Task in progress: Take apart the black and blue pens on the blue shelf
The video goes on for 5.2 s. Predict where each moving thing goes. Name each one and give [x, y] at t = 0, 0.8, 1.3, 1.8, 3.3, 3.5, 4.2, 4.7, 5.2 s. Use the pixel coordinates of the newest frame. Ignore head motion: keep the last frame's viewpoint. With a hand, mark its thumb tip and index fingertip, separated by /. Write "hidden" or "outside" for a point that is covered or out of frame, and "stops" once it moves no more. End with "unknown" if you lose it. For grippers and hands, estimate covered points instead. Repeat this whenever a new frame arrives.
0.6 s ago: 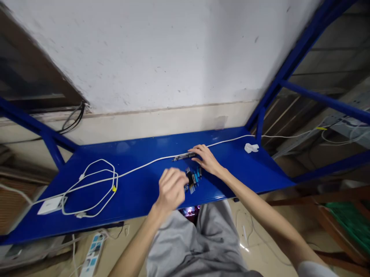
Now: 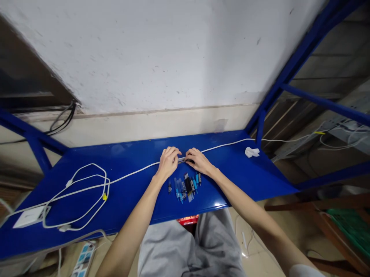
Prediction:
clear pen barrel with dark end: [179, 159] [179, 157] [178, 158] [180, 158] [178, 156] [177, 156] [177, 158] [167, 156] [168, 156]
dark pen grip with tip: [192, 158] [189, 156] [189, 156] [191, 156] [189, 154] [188, 155] [189, 156] [199, 155] [190, 175]
left hand: [177, 155]/[182, 157] [176, 156]/[179, 160] [175, 159]/[178, 161] [177, 157]/[179, 160] [183, 157]/[178, 158] [179, 157]/[181, 153] [179, 157]/[180, 157] [171, 154]/[173, 156] [172, 154]/[173, 156]
right hand: [186, 161]/[185, 162] [188, 153]/[190, 159] [185, 157]/[185, 156] [185, 157]/[185, 154] [192, 155]/[184, 154] [190, 156]/[182, 154] [188, 156]/[184, 156] [194, 152]/[194, 156] [187, 179]/[188, 180]

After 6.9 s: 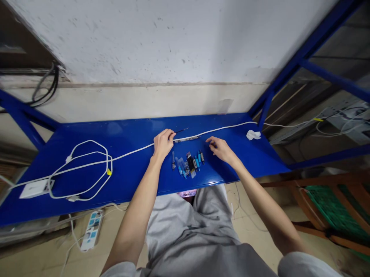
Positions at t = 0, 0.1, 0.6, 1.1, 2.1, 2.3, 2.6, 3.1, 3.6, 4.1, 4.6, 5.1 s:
clear pen barrel with dark end: [170, 135] [170, 135] [167, 135] [175, 139] [172, 140] [171, 141] [167, 145] [169, 153] [172, 161] [173, 166] stops
dark pen grip with tip: [210, 146] [212, 148] [208, 153] [205, 157] stops
thin pen ink refill: [181, 130] [180, 131] [176, 128] [186, 134] [191, 152] [192, 154] [192, 156] [193, 162] [193, 162] [193, 162] hidden hidden
left hand: [174, 134]/[176, 135] [174, 134]/[175, 135] [169, 133]/[170, 135] [181, 139]/[181, 138] [176, 136]/[177, 135] [176, 137]/[177, 136] [171, 143]/[170, 143] [171, 148]/[171, 151] [176, 155]/[176, 156] [185, 136]/[187, 132] [177, 139]/[181, 141] [175, 140]/[179, 141]
right hand: [210, 146]/[205, 143] [211, 148]/[207, 145] [206, 150]/[203, 148] [191, 130]/[190, 130] [189, 146]/[190, 146] [188, 149]/[190, 149] [187, 154]/[190, 152] [190, 141]/[188, 140] [191, 138]/[189, 139] [194, 131]/[191, 136] [189, 135]/[187, 137] [188, 136]/[187, 137]

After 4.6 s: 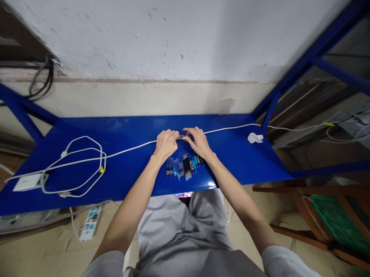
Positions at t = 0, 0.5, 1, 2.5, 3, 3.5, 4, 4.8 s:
clear pen barrel with dark end: [179, 136] [175, 138] [174, 137] [169, 134] [168, 132] [166, 133] [167, 133] [164, 134]
dark pen grip with tip: [188, 135] [187, 137] [186, 136] [197, 135] [193, 139] [193, 140] [193, 147] [183, 154]
right hand: [185, 135]/[184, 137] [184, 136]/[184, 137] [183, 136]/[182, 136] [193, 132]/[192, 136] [185, 138]/[191, 146] [184, 140]/[188, 141] [186, 151]/[186, 152] [182, 156]/[178, 160]

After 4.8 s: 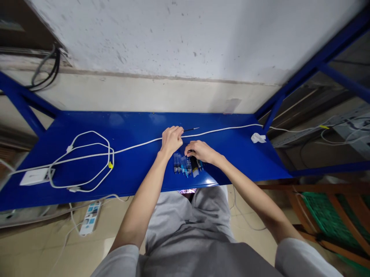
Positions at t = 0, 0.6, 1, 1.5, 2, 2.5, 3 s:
clear pen barrel with dark end: [178, 132] [180, 132] [181, 133] [182, 132] [168, 134] [169, 151] [169, 154]
dark pen grip with tip: [191, 152] [223, 146] [215, 149] [210, 152] stops
thin pen ink refill: [191, 129] [193, 130] [194, 131] [193, 127] [203, 149] [196, 159] [195, 160]
left hand: [180, 132]/[184, 134] [181, 133]/[185, 135] [183, 133]/[186, 135] [186, 132]/[187, 131] [173, 134]/[172, 134] [172, 149]/[171, 150] [171, 148]/[170, 150]
right hand: [189, 153]/[186, 157] [222, 147]/[217, 143] [211, 139]/[210, 137] [202, 121]/[199, 124] [206, 140]/[205, 142] [195, 151]/[197, 153] [193, 153]/[196, 155]

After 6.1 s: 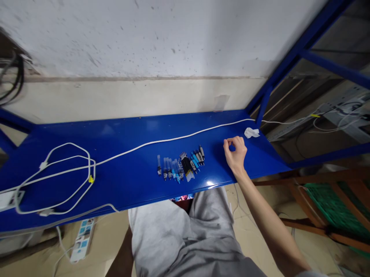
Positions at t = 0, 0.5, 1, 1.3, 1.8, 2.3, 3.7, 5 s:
thin pen ink refill: [186, 162] [186, 162] [186, 162] [186, 162] [186, 162] [186, 162] [186, 123] [186, 126]
right hand: [227, 140]/[227, 146] [227, 140]/[226, 146] [226, 141]/[225, 146] [220, 144]/[216, 140] [191, 181]/[180, 147] [193, 177]/[178, 150] [180, 134]/[192, 108] [184, 139]/[182, 126]

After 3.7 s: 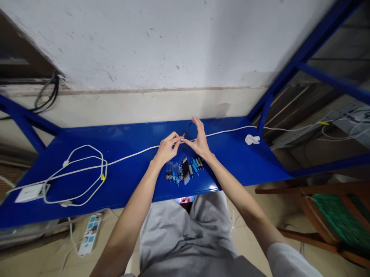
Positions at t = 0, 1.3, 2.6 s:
right hand: [182, 140]/[193, 117] [185, 144]/[185, 132] [193, 135]/[188, 132]

